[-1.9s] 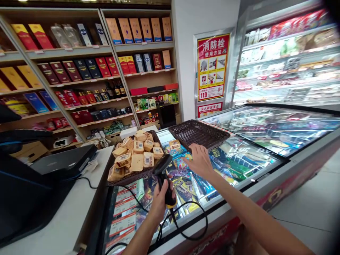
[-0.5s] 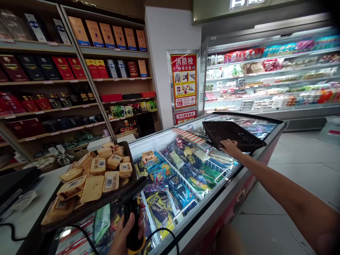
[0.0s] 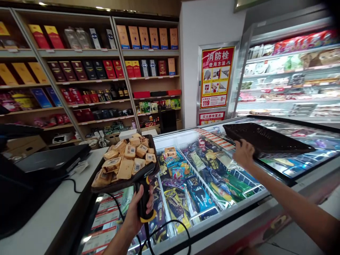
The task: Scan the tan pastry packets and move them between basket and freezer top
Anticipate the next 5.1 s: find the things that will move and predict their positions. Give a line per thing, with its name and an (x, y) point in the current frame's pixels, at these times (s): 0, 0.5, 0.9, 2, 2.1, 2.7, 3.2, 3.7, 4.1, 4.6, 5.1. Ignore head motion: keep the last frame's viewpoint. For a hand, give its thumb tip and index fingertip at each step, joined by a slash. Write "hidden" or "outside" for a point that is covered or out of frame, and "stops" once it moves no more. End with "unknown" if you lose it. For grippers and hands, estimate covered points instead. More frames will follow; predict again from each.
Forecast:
black and yellow barcode scanner: (144, 191) (135, 193) (144, 198) (145, 194) (146, 194) (141, 193) (112, 193) (139, 197) (148, 203) (151, 199) (148, 186)
empty dark wicker basket: (265, 140) (251, 145) stops
tan pastry packet: (170, 152) (167, 153) (168, 159) (186, 154) (196, 153) (198, 156) stops
tan pastry packet: (139, 166) (139, 166) (139, 166) (139, 166) (139, 166) (139, 166) (125, 172) (167, 159) (171, 171) (168, 175) (194, 155)
left hand: (145, 184)/(150, 185) (130, 182)/(143, 185) (142, 186)/(153, 189) (145, 186)/(154, 188) (146, 186)/(154, 188) (138, 187)/(148, 186) (104, 198)/(119, 185) (137, 188)/(148, 189) (147, 188)/(161, 192) (148, 190)/(159, 192) (144, 184)/(153, 187)
right hand: (235, 150)/(234, 142) (170, 156)/(171, 148) (173, 162)/(175, 152) (188, 156)/(194, 150) (196, 155)/(204, 149) (181, 154)/(184, 149) (122, 182)/(125, 161) (168, 166)/(174, 150) (181, 179)/(173, 160) (180, 183)/(170, 164) (194, 158)/(199, 150)

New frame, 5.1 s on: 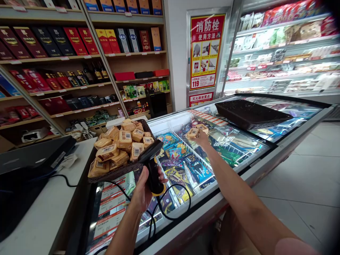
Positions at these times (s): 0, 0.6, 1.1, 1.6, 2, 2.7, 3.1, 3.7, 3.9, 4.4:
black and yellow barcode scanner: (152, 167) (146, 168) (133, 166) (136, 167) (137, 168) (150, 168) (151, 169) (151, 170) (133, 166) (136, 166)
tan pastry packet: (148, 142) (148, 142) (149, 145) (155, 141) (160, 138) (171, 138) (190, 135) stops
tan pastry packet: (137, 151) (137, 151) (137, 151) (137, 151) (137, 151) (137, 151) (137, 151) (137, 151) (137, 151) (163, 139)
left hand: (148, 166)/(157, 168) (142, 164)/(150, 169) (126, 165)/(136, 169) (129, 165)/(138, 168) (132, 165)/(140, 168) (150, 168)/(154, 169) (151, 167)/(157, 165) (149, 167)/(155, 169) (129, 166)/(138, 166) (132, 165)/(140, 166)
right hand: (191, 137)/(195, 130) (194, 138)/(194, 136) (148, 150)/(151, 140) unknown

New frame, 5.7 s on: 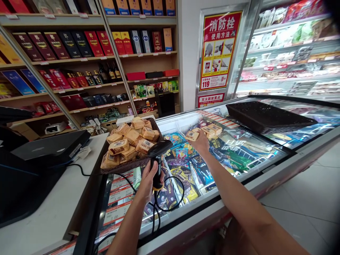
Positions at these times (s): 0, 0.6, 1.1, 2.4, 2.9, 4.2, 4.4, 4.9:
black and yellow barcode scanner: (158, 162) (147, 142) (152, 137) (135, 129) (129, 129) (123, 131) (125, 134) (150, 130)
tan pastry packet: (144, 147) (144, 147) (144, 147) (144, 147) (144, 147) (144, 147) (144, 131) (164, 117)
left hand: (157, 161)/(161, 160) (146, 142)/(151, 143) (150, 138)/(156, 136) (131, 125)/(140, 131) (125, 123)/(139, 131) (129, 126)/(127, 131) (132, 126)/(131, 135) (154, 131)/(152, 138)
right hand: (188, 139)/(196, 133) (190, 141)/(198, 134) (189, 139)/(197, 134) (167, 153)/(166, 155) (146, 206)/(148, 202) (179, 134)/(180, 132) (149, 141)/(152, 132) (170, 130)/(170, 121)

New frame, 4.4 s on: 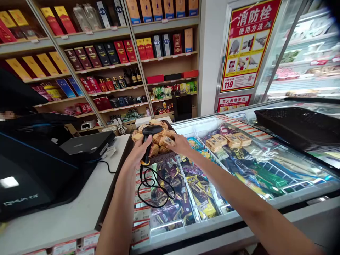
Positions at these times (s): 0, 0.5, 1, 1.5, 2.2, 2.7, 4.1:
black and yellow barcode scanner: (148, 142) (172, 139) (173, 139) (174, 139) (167, 139) (138, 138) (172, 142)
tan pastry packet: (167, 142) (189, 132) (187, 132) (209, 140) (223, 146) (221, 145) (221, 145)
tan pastry packet: hidden hidden hidden hidden hidden (168, 136) (196, 139)
left hand: (155, 135)/(153, 142) (176, 142)/(172, 147) (177, 141)/(172, 148) (178, 141)/(174, 148) (171, 139)/(167, 147) (144, 136)/(141, 144) (177, 143)/(172, 150)
right hand: (167, 146)/(171, 138) (189, 137)/(191, 128) (186, 138)/(188, 129) (205, 146)/(211, 138) (224, 152)/(226, 145) (170, 143)/(170, 135) (195, 146)/(201, 137)

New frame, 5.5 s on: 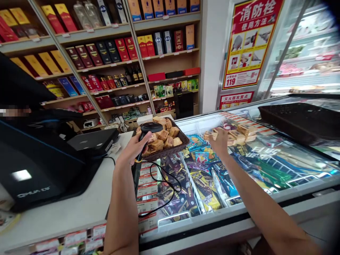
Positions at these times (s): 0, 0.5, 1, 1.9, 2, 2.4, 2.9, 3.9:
black and yellow barcode scanner: (148, 135) (129, 135) (142, 133) (176, 135) (176, 134) (148, 133) (133, 134) (179, 136)
tan pastry packet: hidden (147, 142) (172, 136) (234, 128) (240, 130) (232, 129) (237, 131) (237, 131)
tan pastry packet: hidden hidden hidden hidden hidden hidden (153, 143) (198, 130)
left hand: (154, 132)/(148, 141) (134, 131)/(133, 139) (148, 131)/(144, 140) (179, 136)/(172, 144) (179, 136)/(171, 144) (153, 134)/(148, 142) (138, 132)/(135, 142) (185, 139)/(178, 144)
right hand: (210, 136)/(213, 129) (151, 146)/(149, 141) (170, 141)/(174, 131) (230, 132)/(239, 127) (236, 133)/(243, 129) (217, 134)/(221, 129) (155, 149)/(156, 141) (203, 131)/(203, 132)

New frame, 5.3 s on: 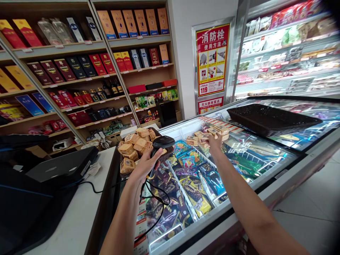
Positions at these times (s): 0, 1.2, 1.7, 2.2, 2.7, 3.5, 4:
black and yellow barcode scanner: (160, 147) (158, 147) (102, 159) (107, 155) (151, 148) (161, 147) (161, 146)
tan pastry packet: (214, 131) (204, 133) stops
tan pastry packet: hidden hidden (154, 155) (167, 148) (181, 141) (183, 137) (209, 138)
left hand: (165, 149)/(161, 155) (161, 148)/(158, 156) (109, 154)/(106, 164) (113, 151)/(111, 162) (153, 149)/(149, 157) (164, 149)/(160, 155) (164, 149)/(158, 157)
right hand: (208, 135)/(212, 130) (203, 138)/(206, 133) (161, 152)/(161, 146) unknown

